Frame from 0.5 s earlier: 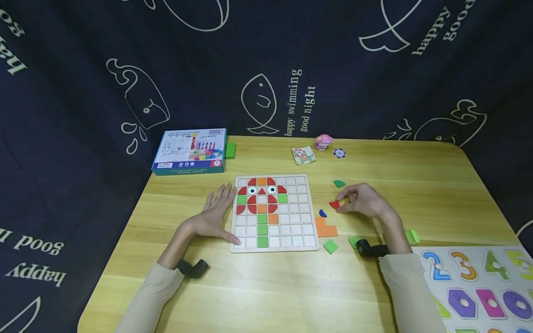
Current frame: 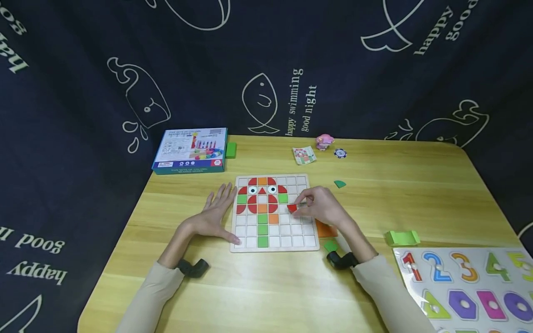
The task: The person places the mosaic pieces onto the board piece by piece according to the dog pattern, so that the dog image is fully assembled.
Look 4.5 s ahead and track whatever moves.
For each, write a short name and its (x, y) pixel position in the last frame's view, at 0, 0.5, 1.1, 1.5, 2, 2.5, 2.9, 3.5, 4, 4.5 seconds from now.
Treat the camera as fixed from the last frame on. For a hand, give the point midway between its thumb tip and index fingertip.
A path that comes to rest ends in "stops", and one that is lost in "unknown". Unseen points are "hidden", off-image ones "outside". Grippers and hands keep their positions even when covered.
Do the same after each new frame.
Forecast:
orange square tile: (332, 231) (332, 231) (332, 231) (332, 231) (332, 231) (336, 211) (335, 208) (285, 219) stops
right hand: (300, 210) (290, 209) (291, 208) (302, 203) (335, 220) (339, 216) (338, 211) (291, 221) (291, 220) (304, 214)

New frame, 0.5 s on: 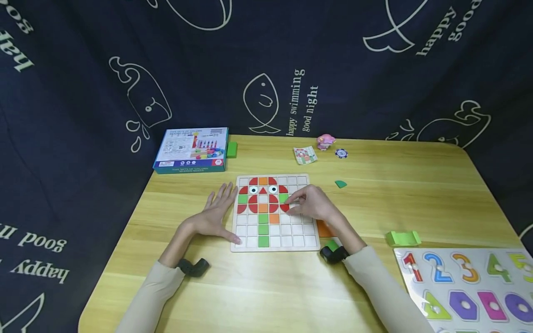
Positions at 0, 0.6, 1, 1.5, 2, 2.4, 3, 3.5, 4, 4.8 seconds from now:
orange square tile: (333, 231) (333, 231) (333, 231) (333, 231) (336, 212) (336, 209) (286, 219) stops
orange square tile: (321, 223) (321, 223) (321, 223) (321, 223) (321, 223) (321, 223) (321, 223) (321, 223) (321, 223) (325, 213)
blue semicircle tile: (324, 213) (324, 213) (324, 213) (324, 213) (324, 213) (324, 213) hidden hidden hidden (333, 203)
right hand: (291, 209) (292, 208) (303, 203) (336, 221) (339, 217) (338, 212) (292, 221) (292, 220) (305, 214) (330, 210)

